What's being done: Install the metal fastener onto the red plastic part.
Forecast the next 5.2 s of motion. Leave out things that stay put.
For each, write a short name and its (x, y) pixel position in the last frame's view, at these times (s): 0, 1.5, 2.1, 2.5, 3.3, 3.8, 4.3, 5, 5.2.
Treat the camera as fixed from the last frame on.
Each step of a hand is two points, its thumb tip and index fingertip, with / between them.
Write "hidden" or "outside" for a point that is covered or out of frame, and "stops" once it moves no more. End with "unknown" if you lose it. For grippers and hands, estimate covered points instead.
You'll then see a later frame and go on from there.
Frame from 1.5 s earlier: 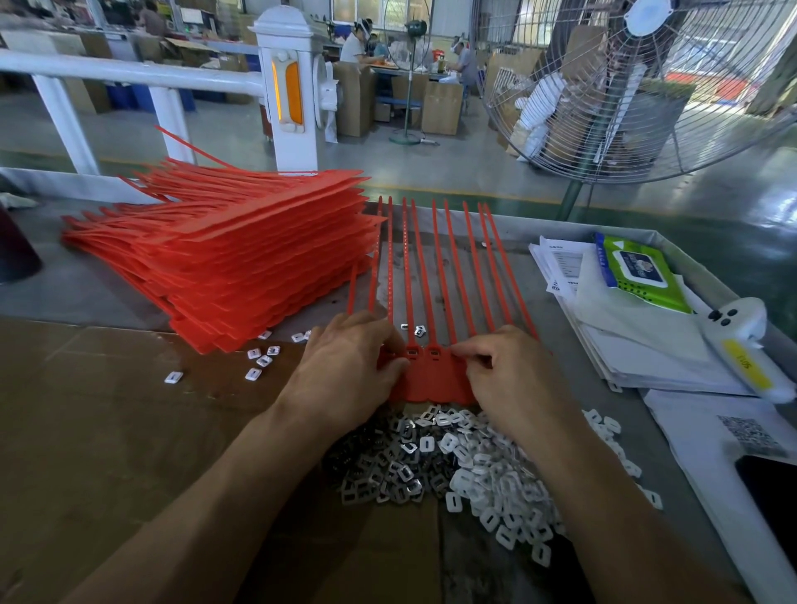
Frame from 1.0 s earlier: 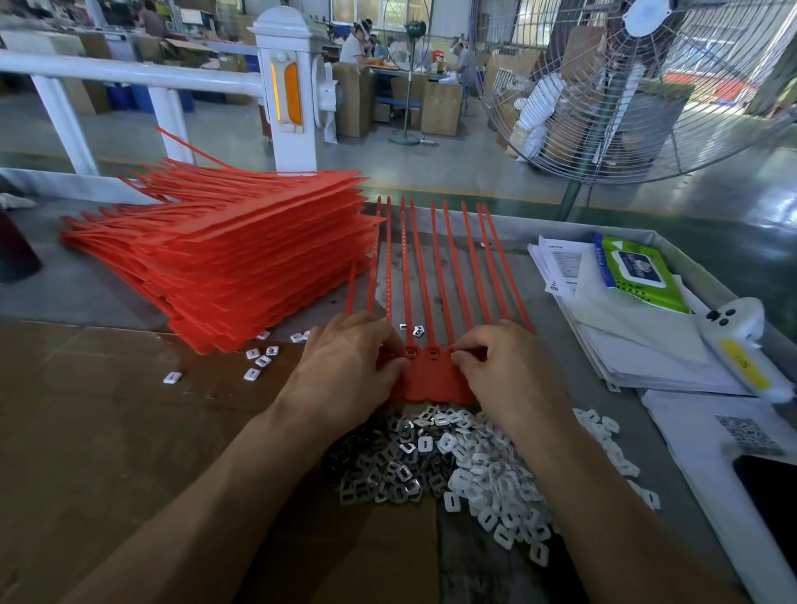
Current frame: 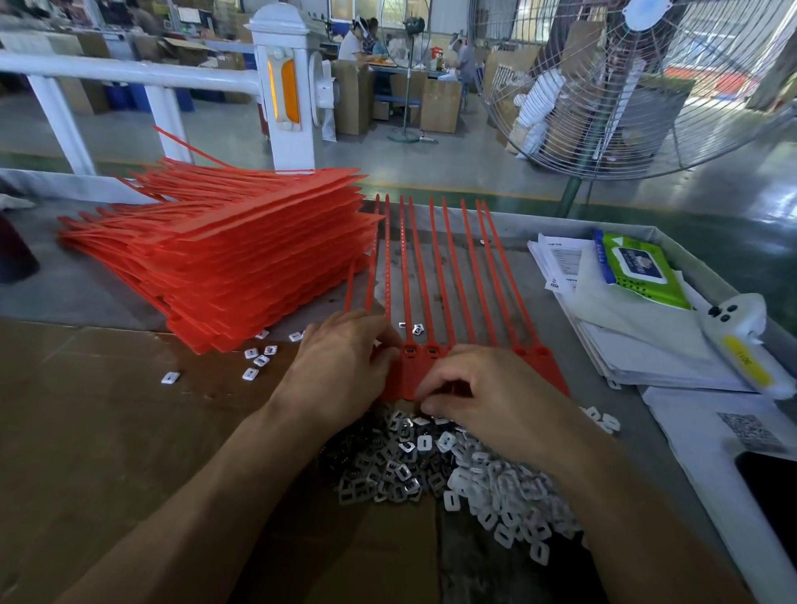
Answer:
small metal fastener: hidden (421, 327) (424, 328) (483, 345) (476, 349) stops
left hand: (396, 343)/(404, 341) (424, 332)/(422, 352) (417, 323)/(418, 352) (409, 327)/(402, 347) (412, 328)/(406, 347) (403, 415)/(407, 402) (406, 429)/(415, 416) (411, 400)/(406, 400) (410, 351)/(404, 363)
right hand: (418, 402)/(411, 398) (427, 345)/(428, 323) (430, 347)/(426, 329) (487, 341)/(482, 333) (486, 351)/(475, 341) (489, 340)/(478, 338) (474, 337)/(467, 347) (465, 319)/(454, 323) (442, 332)/(432, 323)

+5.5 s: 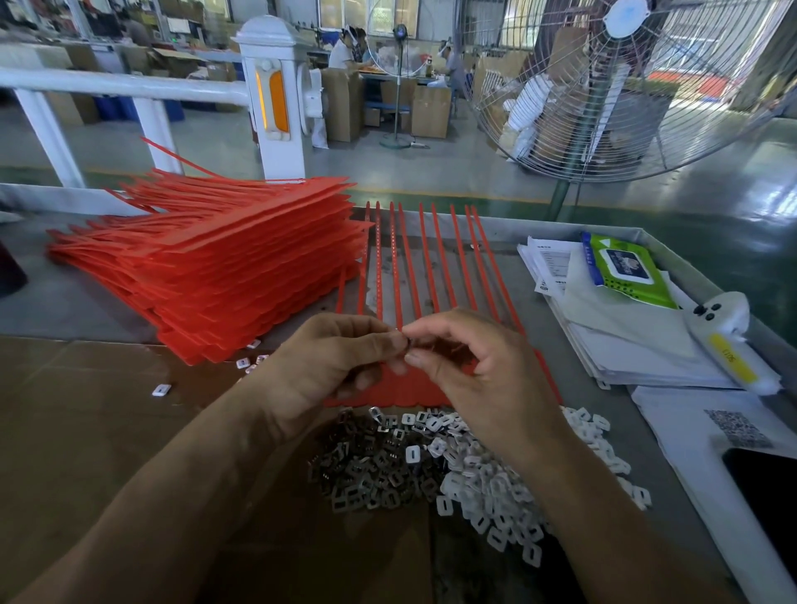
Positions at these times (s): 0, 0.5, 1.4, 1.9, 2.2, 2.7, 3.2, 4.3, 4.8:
small metal fastener: (406, 344) (417, 334) (489, 355) (488, 354) (489, 353) hidden hidden hidden hidden
left hand: (404, 341)/(407, 359) (407, 331)/(408, 350) (411, 342)/(404, 357) (411, 347)/(406, 362) (407, 352)/(401, 364) (406, 441)/(409, 419) (406, 439)/(411, 421) (407, 350)/(412, 338) (410, 351)/(411, 333)
right hand: (410, 357)/(401, 337) (426, 332)/(418, 335) (494, 342)/(488, 351) (491, 346)/(488, 347) (494, 341)/(489, 343) (489, 329)/(488, 339) (479, 328)/(478, 343) (420, 354)/(417, 339) (419, 350)/(416, 335)

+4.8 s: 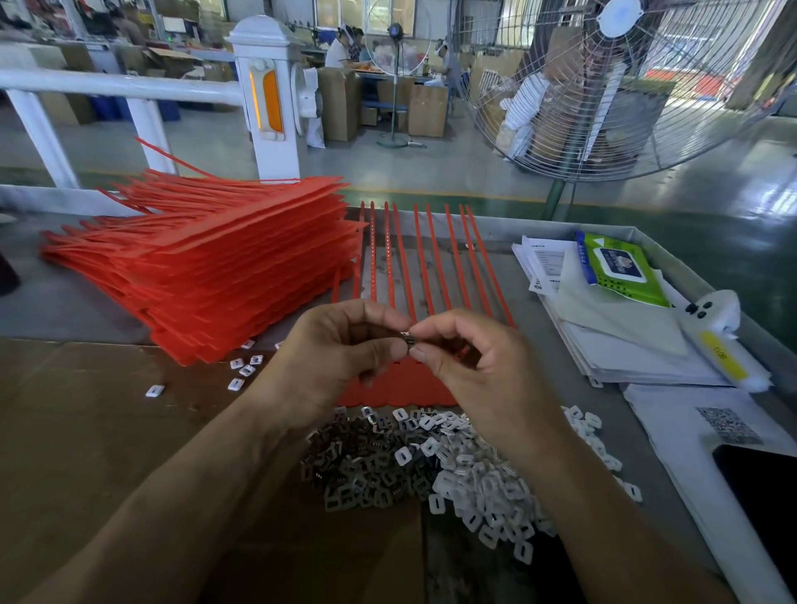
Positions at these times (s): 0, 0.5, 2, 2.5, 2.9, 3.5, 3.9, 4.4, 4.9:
small metal fastener: (408, 340) (411, 335) (512, 347) (503, 353) stops
small metal fastener: hidden hidden hidden hidden (407, 340) (424, 342) (531, 346) (524, 352) (525, 352)
left hand: (402, 350)/(403, 333) (409, 344)/(408, 325) (388, 334)/(397, 328) (391, 335)/(400, 329) (400, 343)/(406, 338) (415, 351)/(411, 344) (418, 354)/(421, 359) (421, 362)/(423, 368) (425, 365)/(425, 371)
right hand: (411, 350)/(408, 334) (415, 339)/(411, 325) (512, 348)/(513, 345) (505, 354)/(497, 351) (486, 328)/(476, 323) (432, 336)/(429, 344) (540, 340)/(535, 348) (527, 345)/(527, 355) (532, 340)/(531, 350)

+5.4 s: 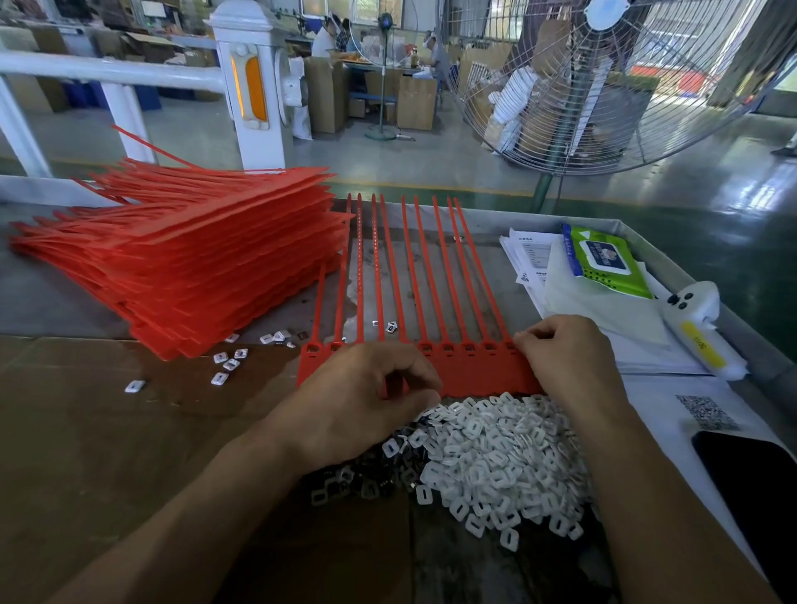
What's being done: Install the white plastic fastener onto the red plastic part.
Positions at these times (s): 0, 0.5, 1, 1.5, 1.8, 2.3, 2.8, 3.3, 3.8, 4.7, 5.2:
white plastic fastener: hidden hidden hidden (411, 332) (414, 338) (438, 316) (440, 313) (426, 324) (407, 335) hidden hidden
left hand: (440, 398)/(440, 393) (477, 454)/(483, 432) (447, 374)/(453, 371) (405, 337)/(404, 318) (406, 342)/(408, 325) (408, 363)/(429, 342) (368, 335)/(393, 321) (336, 314)/(352, 305) (403, 334)/(406, 334) (331, 315)/(331, 318) (277, 332)/(289, 325)
right hand: (518, 332)/(518, 341) (478, 311)/(477, 324) (451, 312)/(448, 325) (419, 336)/(411, 323) (415, 343)/(408, 334) (442, 309)/(440, 312) (442, 317)/(437, 300) (427, 321)/(427, 315) (404, 340)/(403, 325) (419, 328)/(412, 334) (440, 378)/(442, 379)

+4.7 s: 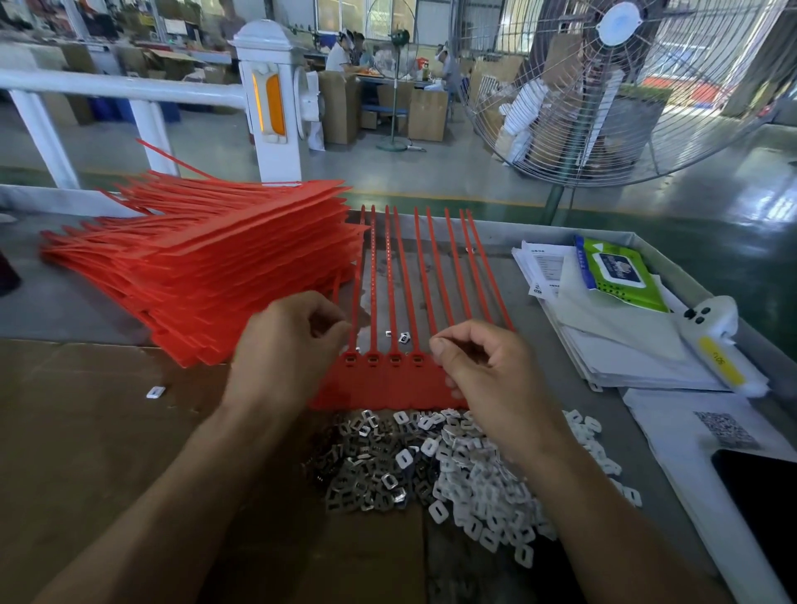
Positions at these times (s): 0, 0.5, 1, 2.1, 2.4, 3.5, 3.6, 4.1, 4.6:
white plastic fastener: hidden hidden hidden (425, 365) (413, 352) (333, 330) (327, 328) (329, 355) (327, 357)
left hand: (347, 325)/(346, 328) (293, 341)/(304, 334) (328, 325)/(332, 326) (426, 370)/(429, 365) (409, 357)/(417, 353) (354, 324)/(354, 324) (330, 325)/(329, 325) (329, 352)/(331, 351) (319, 346)/(329, 346)
right hand: (434, 340)/(427, 345) (454, 390)/(456, 391) (460, 424)/(469, 418) (433, 357)/(429, 346) (419, 353)/(415, 357) (425, 355)/(416, 356) (420, 365)/(411, 365) (415, 373)/(411, 371) (415, 372)/(409, 371)

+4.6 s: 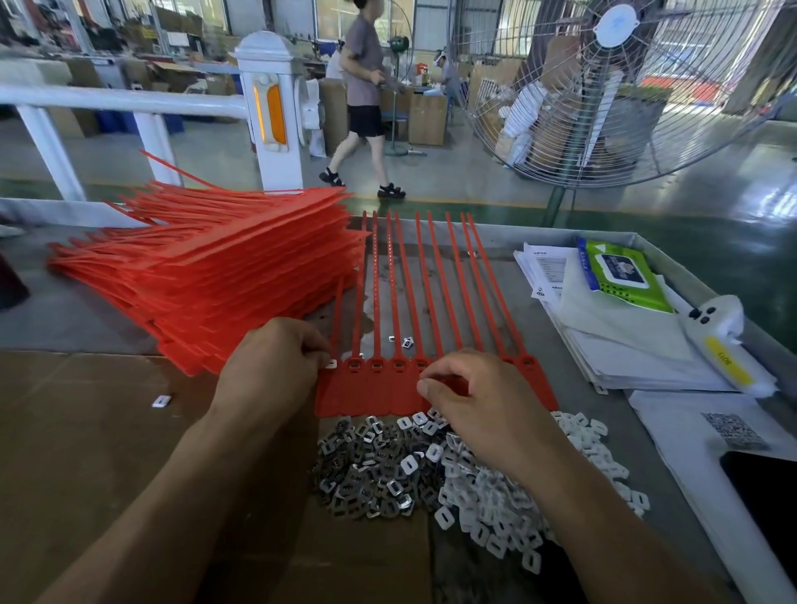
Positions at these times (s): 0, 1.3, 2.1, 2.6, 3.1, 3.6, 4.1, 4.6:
white plastic fastener: hidden hidden hidden hidden (434, 347) (391, 338) (367, 361) (366, 364)
left hand: (323, 353)/(334, 353) (337, 354)/(341, 343) (348, 359)/(352, 353) (348, 348)/(351, 349) (425, 365)/(426, 346) (396, 343)/(396, 334) (372, 361)/(372, 353) (362, 359)/(374, 347)
right hand: (419, 378)/(414, 377) (419, 377)/(417, 378) (396, 417)/(392, 410) (398, 405)/(396, 414) (443, 334)/(430, 347) (437, 342)/(425, 356) (426, 364)/(420, 370) (421, 366)/(417, 374)

